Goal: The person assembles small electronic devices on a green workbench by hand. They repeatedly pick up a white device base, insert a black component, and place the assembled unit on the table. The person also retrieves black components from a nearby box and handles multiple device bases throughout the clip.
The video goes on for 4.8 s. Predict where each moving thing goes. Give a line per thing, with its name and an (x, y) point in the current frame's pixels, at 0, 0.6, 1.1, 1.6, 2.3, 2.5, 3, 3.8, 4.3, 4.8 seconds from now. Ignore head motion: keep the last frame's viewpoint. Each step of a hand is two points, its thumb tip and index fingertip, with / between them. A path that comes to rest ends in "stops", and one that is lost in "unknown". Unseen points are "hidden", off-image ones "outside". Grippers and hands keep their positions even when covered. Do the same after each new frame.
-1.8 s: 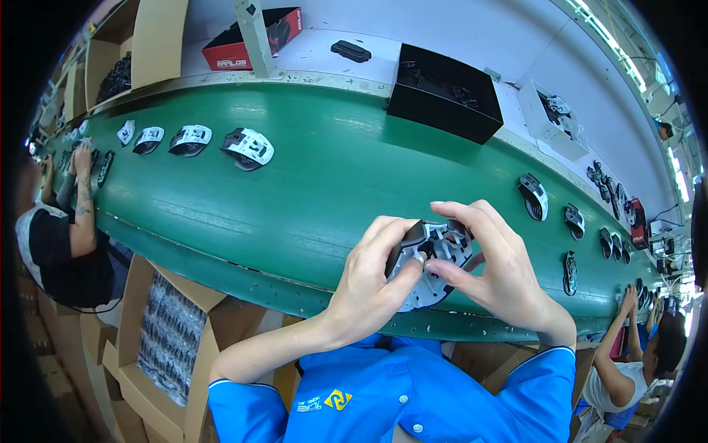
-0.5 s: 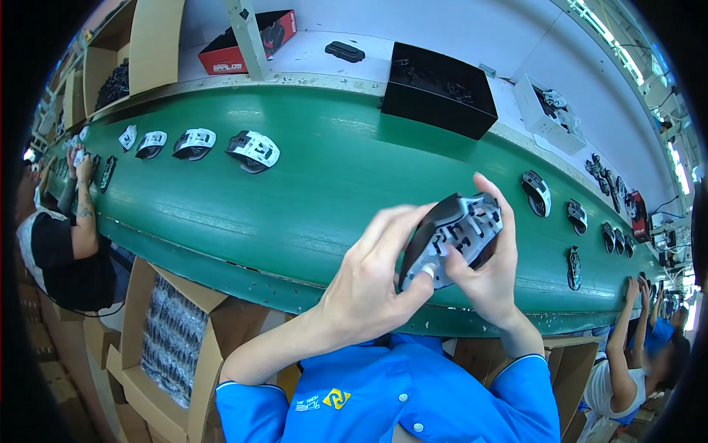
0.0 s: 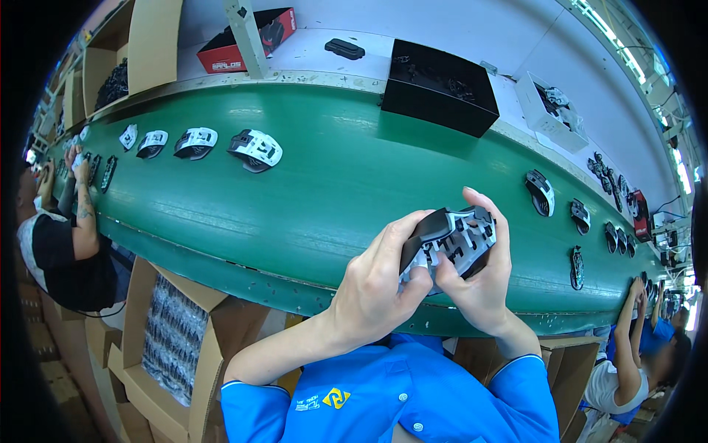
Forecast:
white and black mouse shell: (448, 246) (455, 250) (493, 166) (508, 202) stops
bunch of black curved side panels: hidden hidden hidden hidden hidden hidden (510, 367) (604, 393) (334, 209) (228, 194)
left hand: (415, 264)/(420, 209) (422, 268)/(427, 218) (321, 271)/(282, 202) (275, 231)/(256, 185) (388, 192)/(381, 143) (373, 188)/(363, 142) (373, 193)/(371, 148) (314, 180)/(318, 147) (211, 215)/(209, 192) (221, 211)/(210, 190)
right hand: (435, 256)/(470, 189) (438, 262)/(467, 207) (498, 173)/(500, 163) (633, 322)/(633, 317) (496, 365)/(525, 362) (491, 370)/(520, 368) (502, 372)/(515, 365) (603, 400)/(603, 391) (348, 230)/(343, 212) (232, 201)/(244, 176)

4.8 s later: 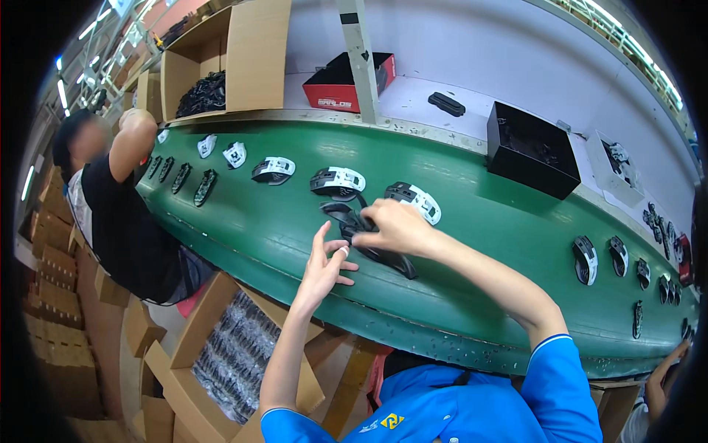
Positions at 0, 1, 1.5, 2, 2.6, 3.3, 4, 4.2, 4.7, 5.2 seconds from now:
white and black mouse shell: (414, 203) (450, 196) (506, 230) (545, 291) (545, 296) (549, 307) (559, 324) (556, 322) (548, 314) (548, 319)
bunch of black curved side panels: (363, 235) (423, 252) stops
black curved side panel: hidden (526, 262) (556, 307) (556, 322) (551, 327) (553, 332) (567, 349) (565, 348) (555, 335) (555, 339)
left hand: (343, 249)/(326, 223) (449, 219)/(429, 178) (501, 237)/(502, 225) (537, 352)/(524, 250) (528, 347)/(529, 253) (525, 353)/(535, 273) (536, 369)/(547, 295) (535, 367)/(546, 292) (531, 357)/(534, 290) (528, 364)/(535, 293)
right hand: (358, 241)/(369, 217) (531, 263)/(528, 248) (577, 291)/(574, 288) (576, 312)/(577, 301) (566, 315)/(569, 301) (559, 323)/(580, 295) (586, 351)/(559, 270) (584, 346)/(556, 268) (576, 331)/(543, 265) (580, 328)/(541, 268)

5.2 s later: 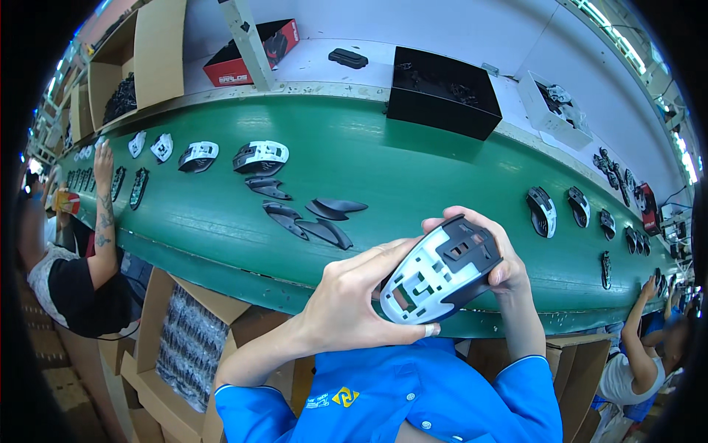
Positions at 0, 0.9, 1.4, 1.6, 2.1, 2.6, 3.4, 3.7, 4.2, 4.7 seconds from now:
white and black mouse shell: (439, 271) (366, 247) (313, 243) (312, 237) (315, 243) (337, 256) (376, 272) (402, 289) (407, 301) (417, 288)
black curved side panel: (460, 298) (364, 267) hidden hidden hidden hidden hidden hidden hidden hidden
small black button piece: hidden hidden hidden hidden (443, 102) (438, 212) (429, 257) (399, 296) (405, 298) (412, 282)
left hand: (426, 330)/(419, 239) (334, 257)/(374, 227) (263, 240)/(338, 232) (268, 232)/(332, 225) (267, 238)/(335, 229) (290, 236)/(361, 239) (357, 297)/(387, 275) (382, 327)/(400, 258) (395, 314)/(412, 278) (401, 283)/(404, 259)
right hand: (494, 282)/(437, 210) (458, 182)/(445, 140) (418, 89)/(420, 85) (409, 93)/(410, 86) (450, 87)/(446, 81) (446, 220)/(453, 200) (452, 263)/(444, 247) (445, 300)/(421, 295) (446, 311)/(424, 302) (419, 290)/(420, 227)

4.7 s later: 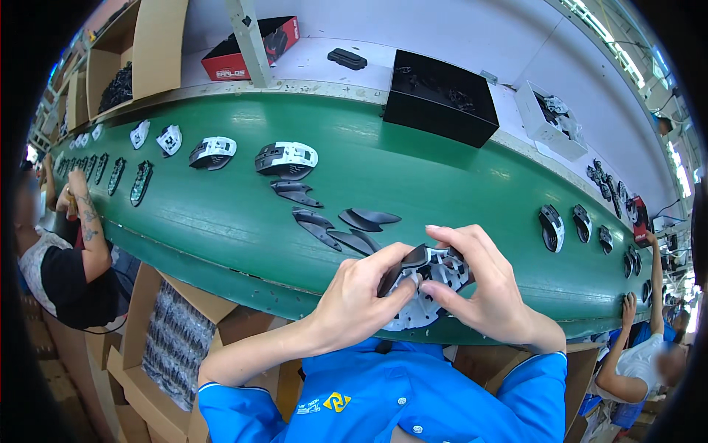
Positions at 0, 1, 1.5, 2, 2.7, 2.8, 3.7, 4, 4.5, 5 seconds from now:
white and black mouse shell: (424, 288) (419, 261) (432, 264) (433, 268) (434, 269) (437, 268) (486, 186) stops
white and black mouse shell: (287, 159) (287, 159) (287, 159) (287, 159) (287, 159) (287, 159) (312, 167) (305, 157) (315, 128) (410, 241)
black curved side panel: (370, 218) (370, 218) (370, 218) (370, 218) (370, 218) (370, 218) (386, 224) (404, 209) (452, 253) (457, 288)
left hand: (410, 282)/(412, 259) (400, 255)/(411, 228) (405, 284)/(402, 234) (407, 284)/(404, 240) (408, 283)/(404, 241) (410, 281)/(407, 239) (297, 165)/(307, 146) (301, 158)/(282, 118) (329, 146)/(317, 130) (410, 317)/(395, 197)
right hand: (428, 289)/(432, 227) (414, 269)/(457, 208) (422, 273)/(472, 205) (420, 281)/(464, 219) (421, 279)/(465, 223) (422, 280)/(466, 223) (413, 237)/(405, 213) (404, 223)/(394, 197) (484, 242)/(475, 232) (479, 286)/(480, 265)

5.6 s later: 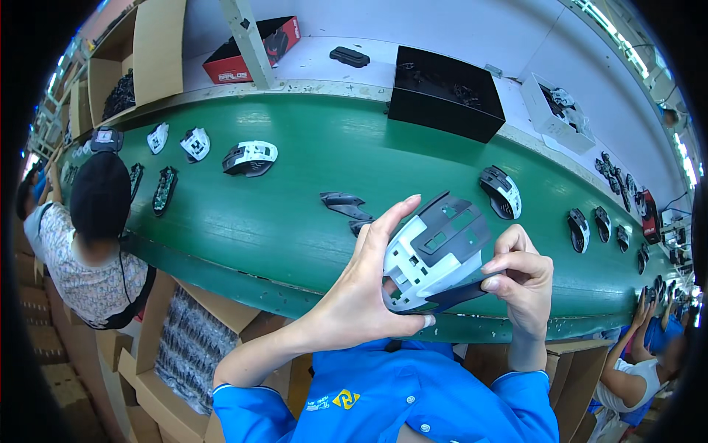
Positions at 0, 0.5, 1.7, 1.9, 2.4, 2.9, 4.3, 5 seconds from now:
white and black mouse shell: (435, 254) (440, 262) (443, 290) (440, 280) (433, 289) (309, 252) (330, 271) (374, 269)
black curved side panel: (458, 295) (457, 297) (467, 318) (462, 306) (450, 321) hidden hidden hidden
small black button piece: hidden hidden hidden hidden hidden hidden (442, 211) (418, 269)
left hand: (422, 318)/(404, 198) (424, 317)/(419, 209) (434, 344)/(420, 254) (433, 337)/(421, 246) (428, 330)/(427, 252) (259, 260)/(331, 244) (267, 242)/(349, 239) (344, 252)/(382, 248)
right hand: (476, 291)/(480, 265) (473, 292)/(480, 266) (493, 319)/(459, 215) (486, 304)/(454, 212) (461, 333)/(458, 236) (485, 97)/(484, 89) (466, 207)/(456, 184) (438, 271)/(435, 257)

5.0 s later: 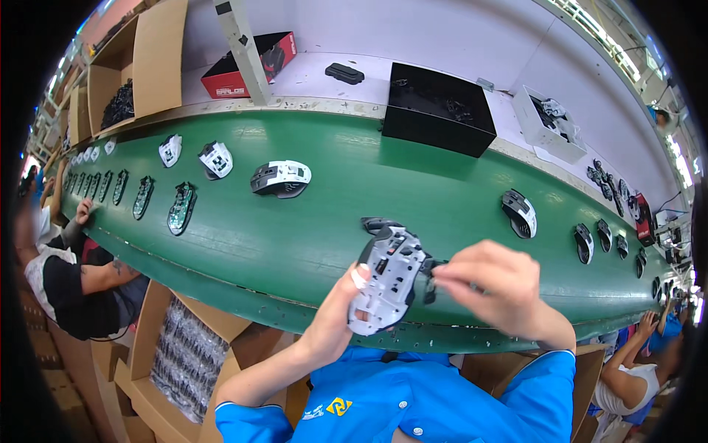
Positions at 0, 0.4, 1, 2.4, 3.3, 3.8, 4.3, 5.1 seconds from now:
white and black mouse shell: (386, 281) (411, 287) (420, 290) (425, 282) (429, 289) (424, 292) (479, 211) (472, 192)
white and black mouse shell: (281, 178) (281, 178) (281, 178) (281, 178) (281, 178) (281, 178) (281, 178) (302, 204)
small black button piece: (429, 280) (411, 289) (413, 287) hidden hidden hidden hidden hidden
left hand: (360, 266)/(392, 262) (393, 290)/(398, 255) (408, 303)/(407, 260) (402, 291)/(413, 251) (401, 306)/(398, 273) (400, 307)/(396, 271) (351, 296)/(313, 201) (312, 224)/(308, 185)
right hand: (446, 281)/(444, 269) (428, 297)/(425, 281) (439, 303)/(424, 279) (417, 291)/(456, 232) (415, 303)/(449, 251) (409, 303)/(444, 258) (482, 215)/(493, 177) (482, 299)/(484, 273)

